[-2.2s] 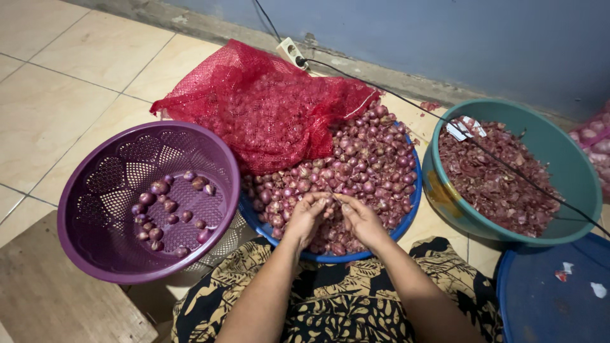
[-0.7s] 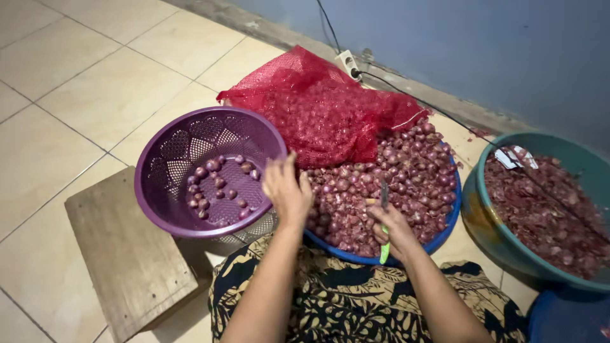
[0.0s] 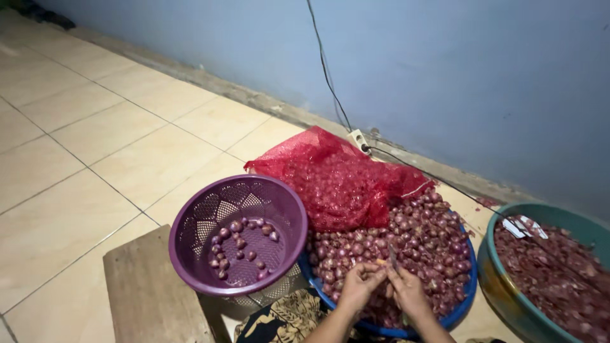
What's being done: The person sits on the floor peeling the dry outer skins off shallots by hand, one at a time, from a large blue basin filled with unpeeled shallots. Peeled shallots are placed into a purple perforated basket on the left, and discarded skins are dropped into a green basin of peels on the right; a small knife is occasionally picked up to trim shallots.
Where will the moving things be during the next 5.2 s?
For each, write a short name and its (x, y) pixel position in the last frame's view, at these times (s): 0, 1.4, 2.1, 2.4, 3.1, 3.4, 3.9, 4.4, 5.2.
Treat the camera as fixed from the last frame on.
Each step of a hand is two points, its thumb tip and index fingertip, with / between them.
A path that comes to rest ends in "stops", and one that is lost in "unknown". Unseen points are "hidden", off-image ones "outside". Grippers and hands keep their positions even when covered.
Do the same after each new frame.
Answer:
small green-handled knife: (395, 265) hidden (385, 273) (386, 274) (387, 273) (390, 276) hidden hidden (394, 272)
left hand: (385, 266)/(385, 265) (387, 266)/(381, 257) (379, 267)/(378, 259) (381, 268)/(379, 261) (382, 270)/(376, 256) (384, 272)/(378, 261) stops
right hand: (388, 264)/(377, 258) (387, 274)/(382, 259) (389, 280)/(388, 263) (388, 276)/(386, 265) (392, 280)/(390, 263) (389, 276)/(387, 266) (397, 280)/(392, 263) (399, 281)/(392, 269) (397, 272)/(389, 260)

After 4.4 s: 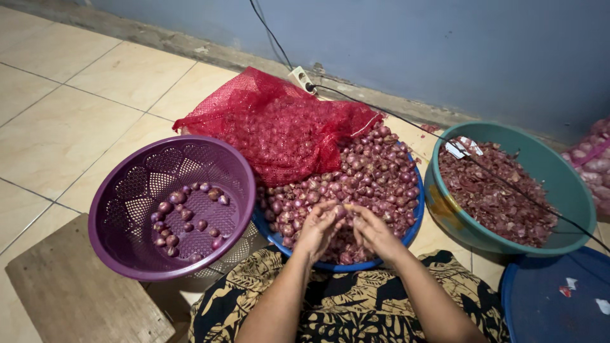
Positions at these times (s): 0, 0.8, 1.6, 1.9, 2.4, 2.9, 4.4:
small green-handled knife: hidden (349, 211) (352, 212) (354, 208) (356, 203) (359, 198) (338, 212)
small purple shallot: (339, 211) (337, 211) (338, 210) (341, 212) (313, 198) hidden hidden
left hand: (335, 210)/(338, 201) (331, 206)/(335, 201) (336, 208)/(338, 199) (338, 209)/(341, 201) (317, 204)/(321, 204) (295, 201)/(281, 187) (331, 207)/(332, 202)
right hand: (355, 219)/(347, 208) (351, 211)/(343, 200) (355, 216)/(348, 202) (354, 212)/(347, 199) (368, 198)/(373, 194) (348, 205)/(359, 195) (342, 215)/(339, 203)

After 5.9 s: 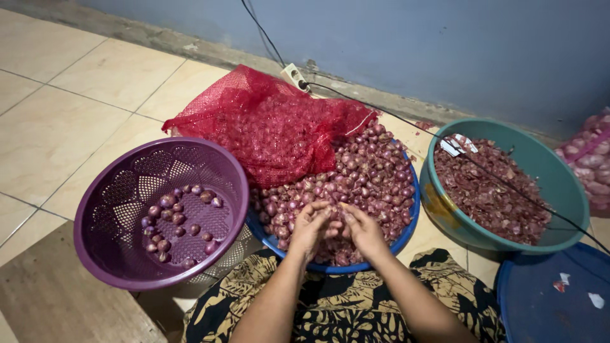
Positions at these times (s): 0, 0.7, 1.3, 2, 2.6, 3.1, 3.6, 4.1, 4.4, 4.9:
left hand: (327, 210)/(328, 203) (334, 213)/(331, 199) (330, 209)/(336, 205) (340, 217)/(338, 210) (334, 212)/(327, 199) (328, 208)/(327, 199) (331, 212)/(332, 207) (263, 197)/(247, 187) (314, 210)/(303, 196) (327, 223)/(321, 218)
right hand: (343, 212)/(338, 200) (353, 219)/(345, 208) (348, 218)/(339, 210) (343, 217)/(339, 211) (349, 216)/(341, 208) (351, 212)/(346, 204) (337, 215)/(340, 207) (336, 231)/(341, 222) (344, 212)/(349, 202) (336, 222)/(343, 214)

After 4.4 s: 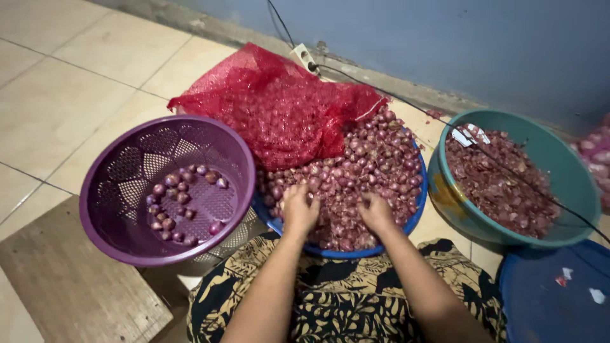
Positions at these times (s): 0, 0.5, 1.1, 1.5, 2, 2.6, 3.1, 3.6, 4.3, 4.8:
small green-handled knife: hidden hidden hidden (363, 202) (361, 204) (368, 225) (357, 214) (342, 200) (364, 223) (334, 220)
small purple shallot: hidden hidden (341, 206) (342, 205) (346, 203) (340, 197) (340, 195) (337, 199) (342, 201) (302, 199)
left hand: (319, 195)/(309, 181) (332, 209)/(326, 204) (345, 205)/(347, 195) (343, 204)/(342, 194) (343, 203)/(344, 191) (337, 196)/(341, 185) (336, 195)/(337, 185) (339, 197)/(334, 189) (344, 202)/(343, 192) (307, 199)/(304, 190)
right hand: (350, 199)/(355, 189) (341, 209)/(348, 201) (341, 202)/(342, 198) (342, 197)/(342, 193) (345, 188)/(344, 191) (355, 201)/(348, 192) (354, 206)/(348, 191) (347, 211)/(346, 192) (353, 202)/(346, 197) (335, 234)/(338, 224)

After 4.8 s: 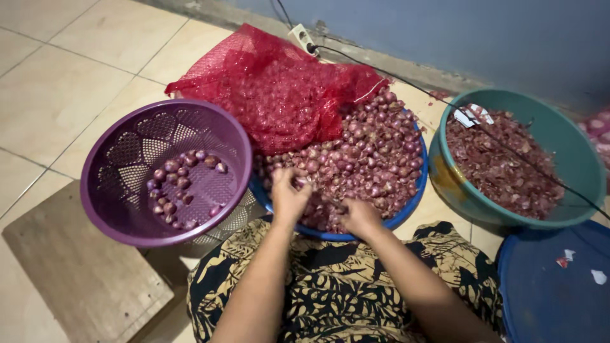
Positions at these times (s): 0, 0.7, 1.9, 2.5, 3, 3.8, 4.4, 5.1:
small green-handled knife: (335, 204) (364, 193) (364, 194) (340, 186) (347, 185) (348, 185) (331, 193) (312, 202)
small purple shallot: (301, 183) (345, 194) (346, 193) (337, 187) (345, 193) (339, 188) (319, 180) (248, 201)
left hand: (307, 183)/(303, 175) (346, 192)/(347, 184) (345, 194)/(348, 183) (339, 186)/(334, 176) (349, 193)/(345, 183) (334, 178)/(341, 178) (317, 169)/(324, 172) (258, 161)/(282, 157)
right hand: (335, 217)/(339, 208) (346, 181)/(346, 184) (353, 176)/(351, 186) (346, 194)/(344, 183) (348, 181)/(345, 182) (353, 188)/(344, 179) (325, 181)/(323, 170) (309, 219)/(312, 196)

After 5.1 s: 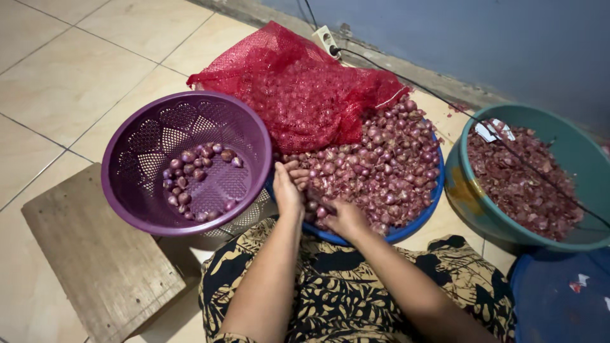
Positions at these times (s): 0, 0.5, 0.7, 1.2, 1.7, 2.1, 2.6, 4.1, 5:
small green-handled knife: (324, 205) (317, 208) (317, 204) hidden hidden hidden (350, 184) hidden hidden
small purple shallot: (262, 198) (213, 208) stops
small purple shallot: hidden hidden hidden (343, 186) (344, 187) (347, 185) (344, 181) (357, 191) (357, 185)
left hand: (275, 159)/(298, 157) (288, 160)/(294, 164) (289, 161)/(291, 167) (344, 180)/(349, 180) (344, 179)/(348, 178) (346, 179)/(347, 172) (345, 178)/(342, 170) (357, 188)/(358, 180) (353, 183)/(357, 179)
right hand: (319, 221)/(324, 199) (318, 218)/(316, 200) (318, 219)/(322, 201) (344, 184)/(347, 178) (346, 182)/(348, 179) (349, 178)/(351, 177) (353, 191)/(352, 176) (360, 185)/(353, 180) (365, 189)/(357, 181)

